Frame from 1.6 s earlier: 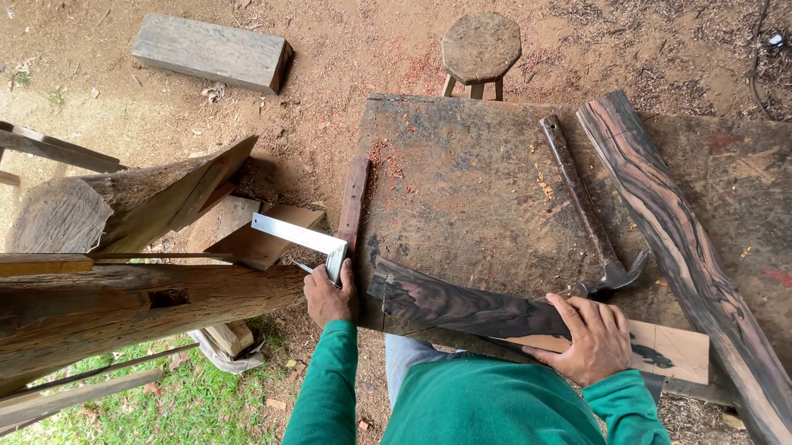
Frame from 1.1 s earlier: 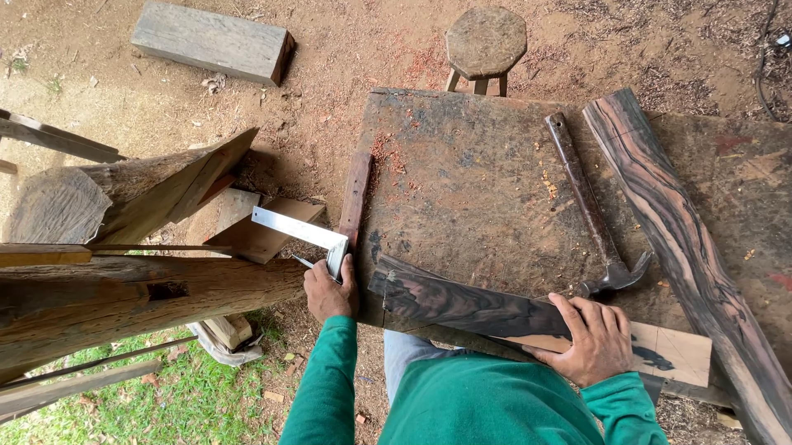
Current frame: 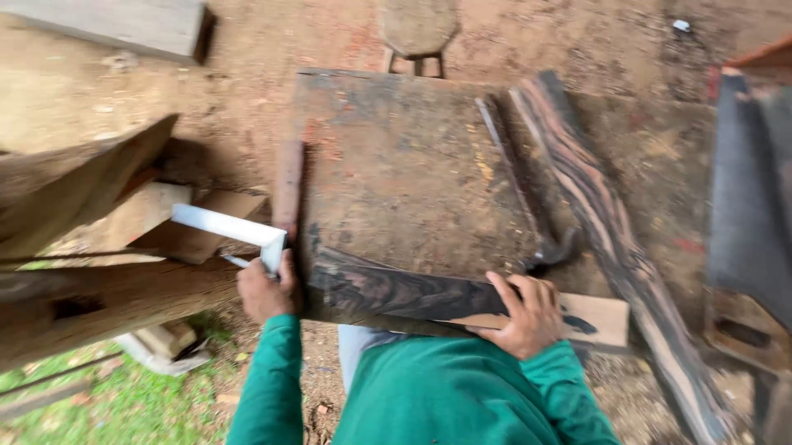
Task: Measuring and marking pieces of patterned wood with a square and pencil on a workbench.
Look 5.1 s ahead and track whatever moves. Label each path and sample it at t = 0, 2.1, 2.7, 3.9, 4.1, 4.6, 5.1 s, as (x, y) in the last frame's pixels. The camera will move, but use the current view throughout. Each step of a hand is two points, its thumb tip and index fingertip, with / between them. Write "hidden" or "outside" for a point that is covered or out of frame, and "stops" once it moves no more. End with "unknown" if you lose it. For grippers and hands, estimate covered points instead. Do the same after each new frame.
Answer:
metal try square: (238, 229) (232, 228) (233, 227) (240, 217) (331, 211) (466, 265) (721, 223)
pencil: (236, 261) (241, 260) (242, 259) (235, 251) (298, 246) (417, 293) (693, 232)
dark board with a pale end: (476, 300) hidden (468, 277) (452, 286) stops
left hand: (288, 254)/(264, 265) (292, 252)/(267, 261) (296, 253)/(271, 262) (292, 278)/(265, 271) (333, 299)/(314, 268) (432, 347)/(427, 312) (670, 277)/(693, 250)

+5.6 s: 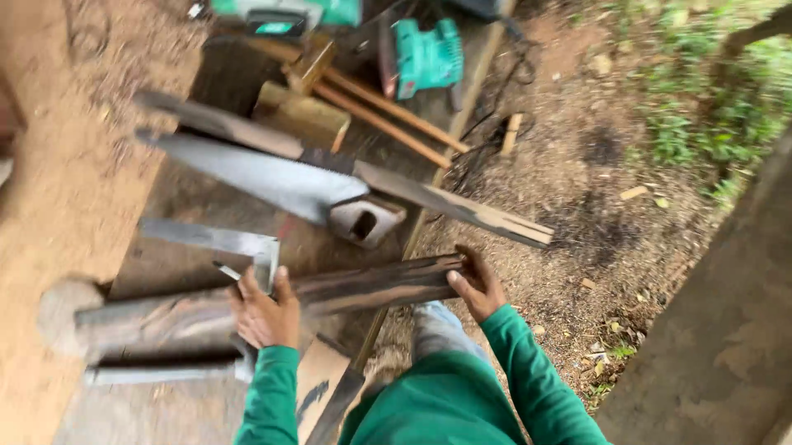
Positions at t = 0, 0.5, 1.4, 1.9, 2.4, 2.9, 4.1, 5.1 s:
metal try square: (223, 241) outside outside outside outside outside (195, 301) (232, 246)
pencil: (229, 272) outside outside outside outside outside (211, 382) (221, 272)
dark board with a pale end: (307, 402) (316, 395) (294, 410) (289, 419) (273, 421) outside outside outside
left hand: (282, 274)/(249, 268) outside outside outside outside outside (238, 424)/(192, 406) outside
right hand: (451, 277)/(456, 251) (310, 435)/(264, 412) outside outside outside outside (228, 351)/(222, 329) unknown

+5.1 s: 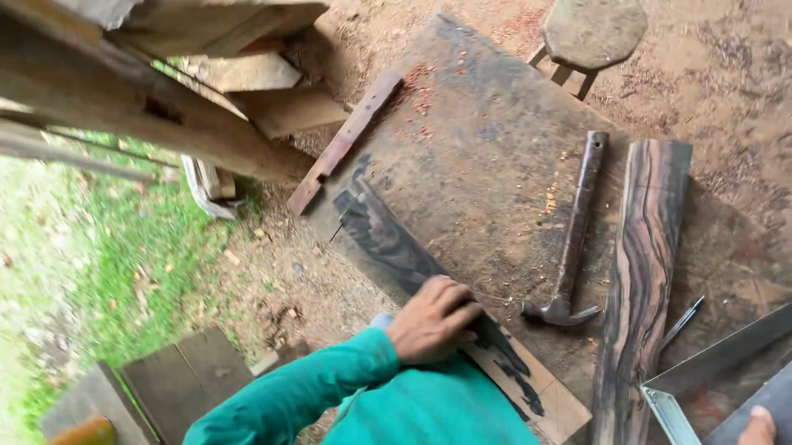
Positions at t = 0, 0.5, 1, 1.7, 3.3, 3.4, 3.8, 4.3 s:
dark board with a pale end: (458, 315) (458, 315) (458, 315) (437, 295) (369, 228) (374, 230) (374, 241) (376, 247)
hand saw with wooden handle: hidden hidden outside (197, 369) hidden (256, 271) (334, 253) (248, 286)
left hand: (471, 338)/(480, 308) (386, 384)/(382, 369) outside outside/(242, 443) unknown

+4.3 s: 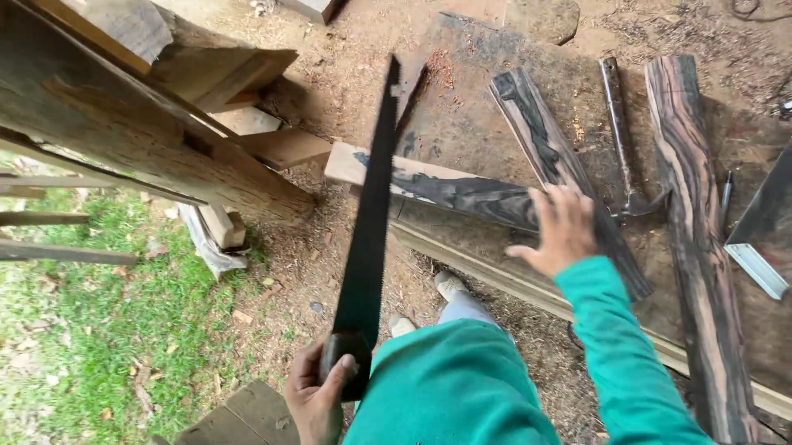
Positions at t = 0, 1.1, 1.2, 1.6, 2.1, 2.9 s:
dark board with a pale end: (458, 194) (463, 234) (460, 233) (472, 236) (480, 236) (457, 247)
dark streaked board: (563, 176) (563, 176) (563, 176) (572, 187) (586, 171) (568, 159)
hand saw with wooden handle: (369, 241) (385, 171) (409, 145) (456, 83) (449, 94) (449, 94)
left hand: (350, 358)/(334, 337) (352, 277)/(341, 262) (377, 242)/(371, 230) (436, 132)/(439, 145) (465, 222)/(459, 184) (426, 237)/(438, 210)
right hand: (508, 254)/(535, 188) (485, 272)/(515, 225) (507, 279)/(537, 236) (609, 298)/(665, 273) (655, 253)/(698, 240) (553, 290)/(583, 250)

